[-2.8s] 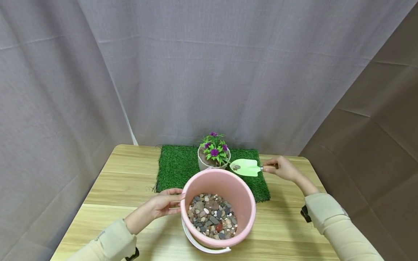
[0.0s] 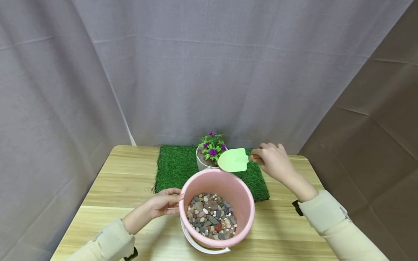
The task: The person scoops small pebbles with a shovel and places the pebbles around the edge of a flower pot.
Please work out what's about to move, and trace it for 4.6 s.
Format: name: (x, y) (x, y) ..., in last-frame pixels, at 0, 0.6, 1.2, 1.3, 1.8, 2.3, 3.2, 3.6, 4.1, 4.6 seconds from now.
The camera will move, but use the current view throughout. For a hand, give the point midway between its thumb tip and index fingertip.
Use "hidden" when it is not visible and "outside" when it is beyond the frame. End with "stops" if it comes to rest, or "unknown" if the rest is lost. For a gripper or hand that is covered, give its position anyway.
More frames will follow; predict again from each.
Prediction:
light green shovel with wooden handle: (237, 159) (227, 199) (222, 220) (222, 220) (212, 218) (215, 201) (231, 175) (244, 168) (250, 170) (244, 175)
right hand: (259, 159) (245, 194) (240, 209) (239, 209) (231, 208) (236, 193) (252, 174) (264, 168) (268, 169) (262, 176)

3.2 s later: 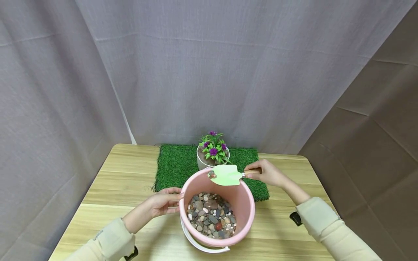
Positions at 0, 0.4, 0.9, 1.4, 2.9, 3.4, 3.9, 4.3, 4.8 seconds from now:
light green shovel with wooden handle: (231, 175) (244, 167) (250, 169) (244, 175) (237, 162) (246, 161) (236, 175) (224, 204) (222, 216)
right hand: (252, 174) (264, 168) (268, 169) (262, 176) (255, 160) (264, 159) (258, 171) (244, 197) (238, 205)

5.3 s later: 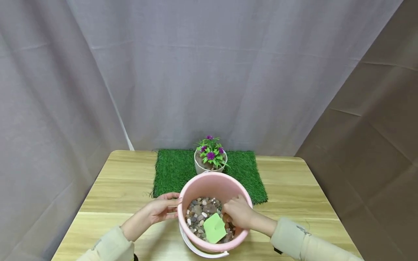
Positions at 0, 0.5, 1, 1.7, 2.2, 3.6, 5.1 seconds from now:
light green shovel with wooden handle: (216, 226) (209, 220) (210, 211) (217, 194) (227, 184) (248, 179) (225, 165)
right hand: (235, 216) (230, 212) (230, 201) (237, 189) (248, 180) (264, 179) (241, 163)

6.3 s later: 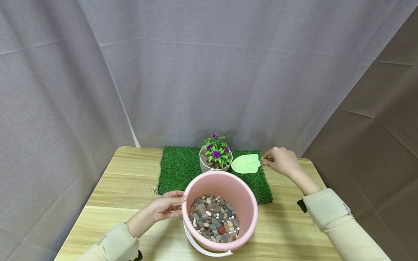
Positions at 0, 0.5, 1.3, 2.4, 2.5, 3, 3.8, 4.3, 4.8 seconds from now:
light green shovel with wooden handle: (250, 163) (240, 176) (228, 222) (222, 226) (218, 224) (214, 218) (216, 206) (222, 195) (229, 183)
right hand: (268, 161) (261, 171) (243, 208) (239, 216) (236, 215) (232, 209) (237, 198) (242, 189) (249, 180)

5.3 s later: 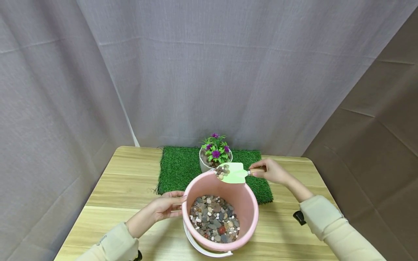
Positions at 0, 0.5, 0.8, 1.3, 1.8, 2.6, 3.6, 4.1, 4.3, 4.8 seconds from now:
light green shovel with wooden handle: (237, 173) (245, 164) (249, 161) (250, 160) (246, 160) (237, 155) (230, 146) (234, 140) (237, 140) (245, 140)
right hand: (257, 171) (263, 163) (266, 161) (267, 161) (263, 161) (252, 157) (246, 147) (251, 141) (255, 140) (263, 140)

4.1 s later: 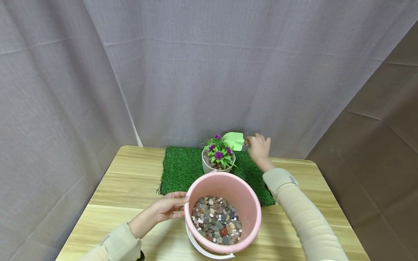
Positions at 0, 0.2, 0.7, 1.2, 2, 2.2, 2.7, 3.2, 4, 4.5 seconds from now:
light green shovel with wooden handle: (236, 141) (240, 141) (248, 141) (241, 152) (226, 183) (225, 190) (223, 210) (217, 219) (215, 221) (215, 212)
right hand: (254, 142) (258, 141) (266, 142) (262, 153) (247, 179) (246, 187) (239, 201) (234, 211) (235, 209) (236, 201)

